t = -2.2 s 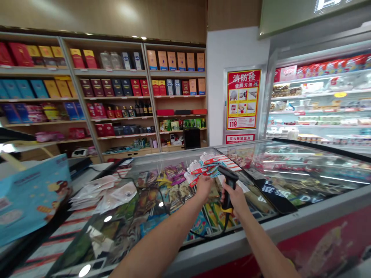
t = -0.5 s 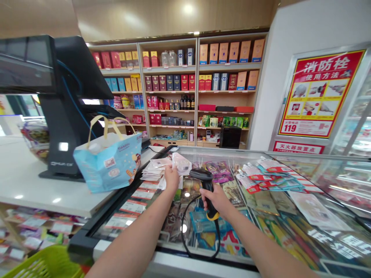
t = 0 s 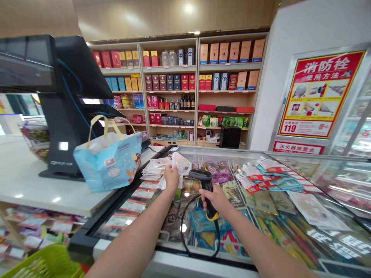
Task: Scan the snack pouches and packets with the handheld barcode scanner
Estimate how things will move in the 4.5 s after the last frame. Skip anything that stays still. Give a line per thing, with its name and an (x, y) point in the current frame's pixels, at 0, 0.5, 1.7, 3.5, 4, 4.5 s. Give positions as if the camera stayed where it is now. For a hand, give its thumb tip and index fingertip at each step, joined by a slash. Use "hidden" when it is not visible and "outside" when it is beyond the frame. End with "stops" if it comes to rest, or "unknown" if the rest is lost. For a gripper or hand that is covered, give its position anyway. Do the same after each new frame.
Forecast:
black and yellow barcode scanner: (206, 187) (219, 182) (324, 208) (209, 185) (208, 186) (219, 179)
white snack packet: (181, 164) hidden (311, 201) (311, 209) stops
white snack packet: hidden hidden (185, 177) (180, 166) (181, 166) (196, 169)
right hand: (198, 191)/(203, 193) (210, 184)/(214, 188) (306, 201)/(310, 207) (202, 189)/(205, 191) (201, 192)/(203, 191) (211, 180)/(214, 183)

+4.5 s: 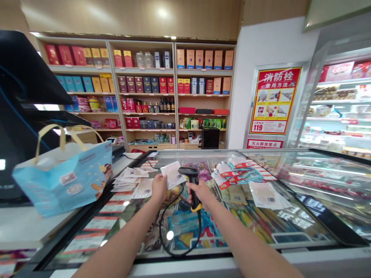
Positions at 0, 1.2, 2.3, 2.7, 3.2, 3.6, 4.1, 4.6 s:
black and yellow barcode scanner: (193, 181) (257, 190) (192, 183) (185, 189) (184, 191) (185, 190) (219, 182) (273, 188)
white snack packet: (173, 175) (266, 203) (266, 203) (266, 203) (266, 203) (266, 203) (266, 203) hidden
white snack packet: (144, 188) (144, 188) (157, 179) (161, 176) (159, 174) (160, 174) (203, 179) (256, 192)
left hand: (168, 175)/(166, 175) (219, 181)/(221, 178) unknown
right hand: (185, 184)/(189, 186) (246, 190)/(250, 192) (183, 186)/(188, 189) (177, 194)/(183, 196) (176, 197)/(180, 196) (177, 195)/(182, 195) (211, 186)/(215, 185) (261, 188)/(265, 189)

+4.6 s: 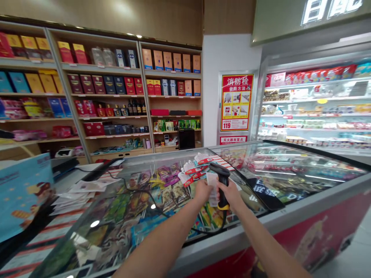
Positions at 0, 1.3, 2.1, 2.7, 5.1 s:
black and yellow barcode scanner: (223, 180) (155, 186) (151, 188) (147, 193) (208, 185)
white snack packet: hidden hidden (102, 197) (121, 183) (203, 189)
left hand: (213, 188)/(211, 187) (109, 188)/(102, 187) (107, 198)/(104, 191) (121, 188)/(123, 184) (204, 190)/(203, 196)
right hand: (213, 182)/(218, 181) (145, 190)/(153, 191) (141, 192)/(149, 192) (137, 201)/(145, 199) (199, 187)/(204, 189)

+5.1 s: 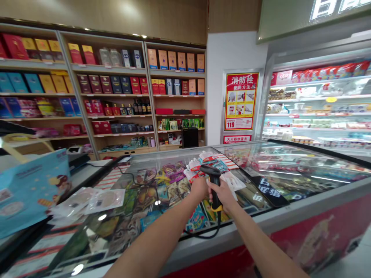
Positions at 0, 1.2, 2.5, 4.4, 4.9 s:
black and yellow barcode scanner: (214, 181) (159, 186) (156, 192) (156, 179) (159, 184)
white snack packet: (107, 200) (126, 179) (138, 178) (214, 191) (214, 191)
left hand: (209, 186)/(209, 191) (122, 184)/(118, 182) (132, 183)/(132, 182) (89, 204)/(79, 201) (79, 212)/(69, 201)
right hand: (205, 183)/(210, 184) (149, 190)/(157, 194) (147, 197)/(154, 197) (147, 183)/(154, 186) (151, 187)/(157, 188)

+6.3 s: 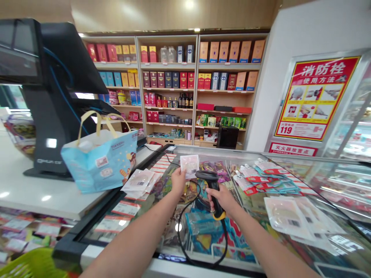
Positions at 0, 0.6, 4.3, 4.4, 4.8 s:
black and yellow barcode scanner: (213, 187) (232, 186) (208, 189) (208, 189) (258, 188)
white snack packet: (190, 166) (208, 171) (279, 210) stops
white snack packet: (139, 180) (139, 180) (184, 168) (185, 168) (223, 178)
left hand: (186, 170)/(188, 170) (206, 173)/(205, 174) (181, 166)/(182, 169) (182, 166)/(182, 169) (217, 177)/(217, 176)
right hand: (205, 190)/(207, 192) (224, 186)/(228, 190) (200, 192)/(204, 193) (201, 190)/(205, 193) (248, 188)/(251, 191)

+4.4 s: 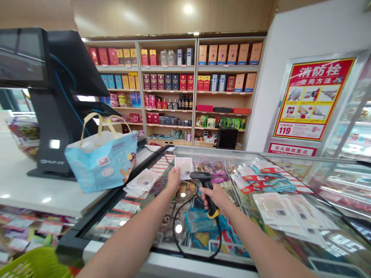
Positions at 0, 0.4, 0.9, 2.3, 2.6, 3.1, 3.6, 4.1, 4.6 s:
black and yellow barcode scanner: (206, 187) (253, 186) (308, 202) (206, 183) (208, 182) (205, 185) (204, 186) (202, 186) (235, 187)
white snack packet: (184, 168) (221, 177) (275, 202) (264, 210) stops
white snack packet: (144, 181) (144, 181) (144, 181) (149, 177) (175, 159) (182, 169) (181, 168) (180, 168) (203, 175)
left hand: (181, 166)/(181, 168) (215, 176)/(215, 175) (266, 199)/(261, 199) (147, 181)/(143, 176) (173, 158)/(171, 160) (176, 170)/(177, 170) (175, 169)/(177, 170) (176, 169)/(177, 171) (199, 173)/(197, 174)
right hand: (199, 188)/(203, 191) (243, 185)/(246, 188) (294, 199)/(297, 201) (197, 182)/(202, 186) (200, 182)/(204, 184) (197, 188)/(202, 189) (196, 190)/(200, 192) (196, 191)/(200, 191) (225, 187)/(230, 190)

